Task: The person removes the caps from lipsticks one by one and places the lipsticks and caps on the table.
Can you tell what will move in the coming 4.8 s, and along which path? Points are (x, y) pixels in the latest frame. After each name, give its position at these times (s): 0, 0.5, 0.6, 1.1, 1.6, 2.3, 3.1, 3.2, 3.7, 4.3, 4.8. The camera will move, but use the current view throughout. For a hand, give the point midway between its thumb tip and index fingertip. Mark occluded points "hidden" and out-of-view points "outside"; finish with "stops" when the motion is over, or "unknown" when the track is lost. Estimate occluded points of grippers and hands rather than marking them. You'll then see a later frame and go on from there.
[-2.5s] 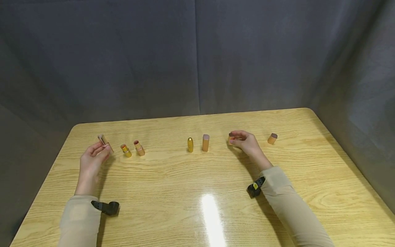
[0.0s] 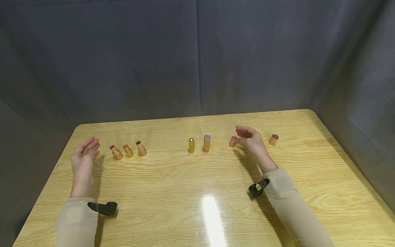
gold lipstick: (192, 148) (192, 148) (192, 148) (192, 148) (192, 148) (192, 149) (180, 146) (180, 146) (184, 147) (185, 145) (189, 141)
gold bullet-shaped lipstick cap: (191, 141) (191, 141) (191, 141) (191, 141) (191, 141) (189, 140) (179, 135) (181, 136) (187, 140) (191, 137) (195, 133)
left hand: (102, 140) (123, 129) (134, 128) (173, 137) (188, 142) (192, 142) (183, 139) (183, 140) (186, 147) (188, 144) (193, 141)
right hand: (235, 133) (228, 129) (226, 129) (218, 133) (211, 134) (206, 135) (193, 137) (192, 138) (190, 139) (191, 137) (195, 134)

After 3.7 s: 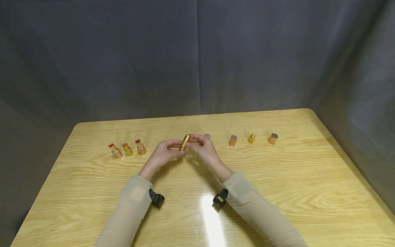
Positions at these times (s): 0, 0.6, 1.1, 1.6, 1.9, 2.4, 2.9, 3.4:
gold lipstick: (183, 146) (185, 143) (189, 140) (194, 140) (195, 141) (192, 146) (182, 140) (168, 132)
gold bullet-shaped lipstick cap: (187, 139) (190, 136) (195, 132) (200, 132) (201, 132) (223, 118) (227, 119) (237, 115)
left hand: (186, 146) (188, 143) (192, 140) (195, 140) (195, 141) (190, 146) (183, 141) (172, 134)
right hand: (189, 138) (190, 136) (195, 133) (199, 132) (200, 133) (220, 120) (227, 118) (235, 115)

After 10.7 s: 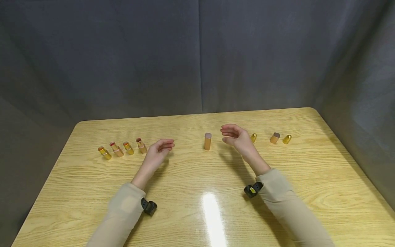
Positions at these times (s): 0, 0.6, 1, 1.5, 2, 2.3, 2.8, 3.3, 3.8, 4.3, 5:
rose-gold lipstick: (207, 145) (207, 145) (207, 145) (207, 146) (202, 146) (200, 145) (201, 143) (201, 143) (202, 143) (197, 140) (188, 138)
rose-gold lipstick cap: (208, 137) (208, 137) (208, 137) (208, 137) (206, 136) (204, 136) (205, 135) (205, 135) (206, 135) (217, 127) (216, 130)
left hand: (174, 144) (186, 146) (190, 146) (194, 145) (199, 145) (201, 145) (202, 144) (204, 143) (203, 143) (198, 143) (190, 140)
right hand: (222, 132) (212, 136) (209, 136) (208, 137) (207, 135) (206, 134) (207, 133) (206, 133) (207, 133) (217, 125) (216, 127)

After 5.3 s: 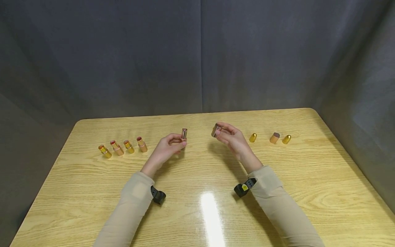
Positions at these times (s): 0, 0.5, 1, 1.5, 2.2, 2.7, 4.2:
rose-gold lipstick: (184, 137) (180, 137) (177, 136) (175, 138) (173, 140) stops
rose-gold lipstick cap: (217, 130) (217, 132) (216, 134) (216, 136) (216, 139) stops
left hand: (186, 139) (182, 138) (180, 137) (178, 138) (177, 140) stops
right hand: (217, 128) (216, 130) (215, 132) (213, 134) (215, 136) (215, 137) (218, 139)

